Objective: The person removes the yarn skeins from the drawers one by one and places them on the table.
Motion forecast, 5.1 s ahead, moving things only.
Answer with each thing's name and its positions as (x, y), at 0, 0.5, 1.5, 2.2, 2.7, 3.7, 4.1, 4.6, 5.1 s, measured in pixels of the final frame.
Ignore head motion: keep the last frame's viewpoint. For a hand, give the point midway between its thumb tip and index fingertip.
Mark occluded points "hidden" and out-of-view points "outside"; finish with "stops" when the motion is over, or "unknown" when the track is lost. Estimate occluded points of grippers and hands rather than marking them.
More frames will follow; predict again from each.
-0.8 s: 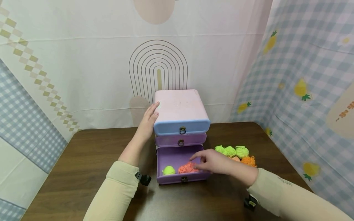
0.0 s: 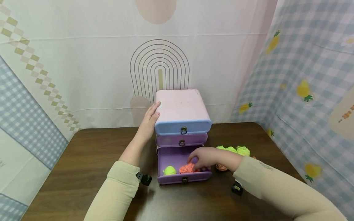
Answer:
coral pink yarn skein: (188, 168) (188, 169) (189, 167) (192, 158) (209, 160) (234, 175) stops
right hand: (191, 166) (193, 169) (192, 166) (196, 157) (213, 158) (235, 172) (233, 173) (235, 168) (229, 162)

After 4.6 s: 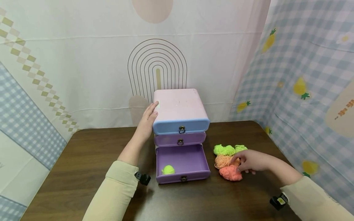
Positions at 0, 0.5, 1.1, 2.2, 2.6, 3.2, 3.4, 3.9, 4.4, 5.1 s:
small neon green yarn ball: (169, 170) (169, 170) (169, 170) (169, 170) (168, 170) (168, 170) (168, 170) (168, 168) (169, 166) (187, 161)
right hand: (234, 166) (228, 160) (200, 159) (170, 169) (169, 170) (170, 172) (171, 172) (169, 169) (170, 166) (189, 161)

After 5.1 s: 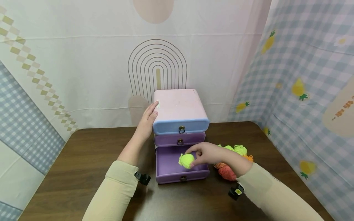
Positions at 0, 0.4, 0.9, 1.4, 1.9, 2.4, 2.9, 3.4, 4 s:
small neon green yarn ball: (187, 161) (209, 162) (240, 168) (247, 170) (249, 172) stops
right hand: (189, 161) (211, 161) (241, 166) (249, 168) (249, 171) (250, 170) (249, 168) (243, 167) (229, 173)

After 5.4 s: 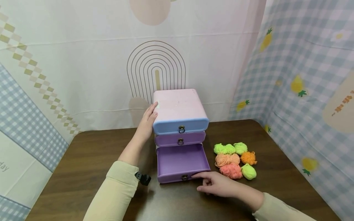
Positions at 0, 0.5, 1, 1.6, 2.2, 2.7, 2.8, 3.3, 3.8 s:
purple plastic drawer with ring pull: (183, 165) (183, 165) (183, 165) (183, 164) (183, 164) (183, 163) (183, 162) (182, 157) (181, 153)
right hand: (195, 183) (191, 184) (189, 185) (185, 185) (185, 183) (185, 181) (185, 180) (183, 171) (181, 162)

